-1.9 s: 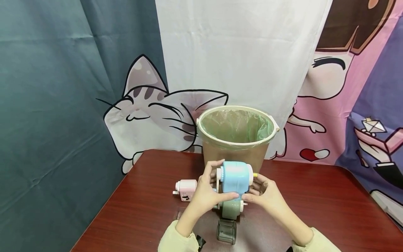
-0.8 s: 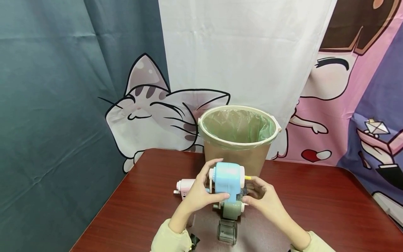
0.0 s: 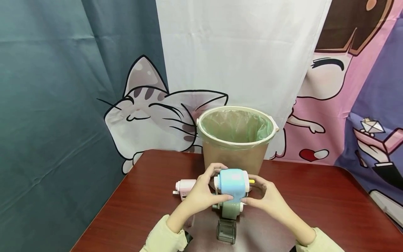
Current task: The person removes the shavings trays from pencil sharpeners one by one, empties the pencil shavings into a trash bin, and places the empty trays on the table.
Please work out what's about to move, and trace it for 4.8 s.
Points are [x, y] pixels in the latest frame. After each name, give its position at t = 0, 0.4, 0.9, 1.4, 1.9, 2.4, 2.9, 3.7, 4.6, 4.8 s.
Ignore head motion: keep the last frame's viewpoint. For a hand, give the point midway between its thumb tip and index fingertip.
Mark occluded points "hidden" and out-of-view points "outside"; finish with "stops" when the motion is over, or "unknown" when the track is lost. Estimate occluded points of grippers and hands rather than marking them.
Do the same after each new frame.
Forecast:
blue pencil sharpener: [232, 184] [232, 183] [228, 182] [230, 184] [223, 182] [230, 188] [248, 193] [267, 207] [277, 212] [277, 211]
translucent blue shavings tray: hidden hidden [245, 190] [247, 191] [249, 191] [261, 195] [278, 192] [300, 198] [310, 206] [311, 207]
left hand: [229, 183] [229, 183] [225, 181] [227, 184] [221, 183] [230, 188] [246, 193] [266, 208] [275, 213] [275, 211]
right hand: [241, 189] [242, 188] [246, 188] [248, 191] [255, 193] [266, 195] [285, 193] [307, 201] [316, 209] [317, 210]

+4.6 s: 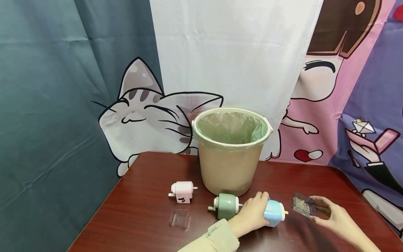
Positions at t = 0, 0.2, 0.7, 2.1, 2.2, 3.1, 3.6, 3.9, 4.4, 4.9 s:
translucent blue shavings tray: [304, 206] [305, 207] [308, 207] [284, 198] [281, 198] [254, 186] [243, 186] [243, 173] [244, 147] [243, 119]
left hand: [270, 213] [270, 212] [270, 211] [231, 188] [227, 188] [202, 169] [197, 151] [196, 137] [196, 114] [201, 116]
right hand: [310, 209] [311, 210] [314, 211] [289, 202] [286, 201] [259, 187] [249, 187] [249, 172] [250, 142] [251, 113]

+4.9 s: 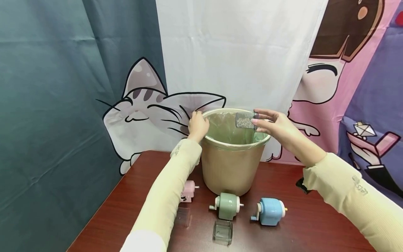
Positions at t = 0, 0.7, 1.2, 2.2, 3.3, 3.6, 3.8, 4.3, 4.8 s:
translucent blue shavings tray: [246, 120] [242, 107] [240, 106] [244, 113] [240, 113] [242, 116] [243, 116] [238, 118] [237, 120]
right hand: [254, 114] [247, 103] [244, 99] [240, 108] [237, 114] [237, 111] [238, 110] [238, 115] [242, 118]

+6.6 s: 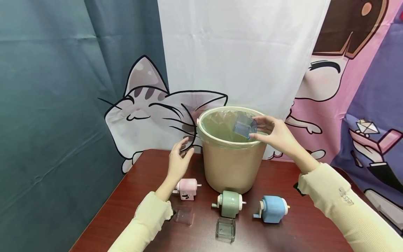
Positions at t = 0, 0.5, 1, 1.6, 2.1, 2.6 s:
translucent blue shavings tray: [245, 127] [256, 151] [262, 187] [269, 217] [273, 235] [274, 235]
left hand: [190, 143] [180, 159] [171, 178] [165, 182] stops
right hand: [252, 128] [262, 153] [269, 190] [276, 221] [280, 236] [281, 238]

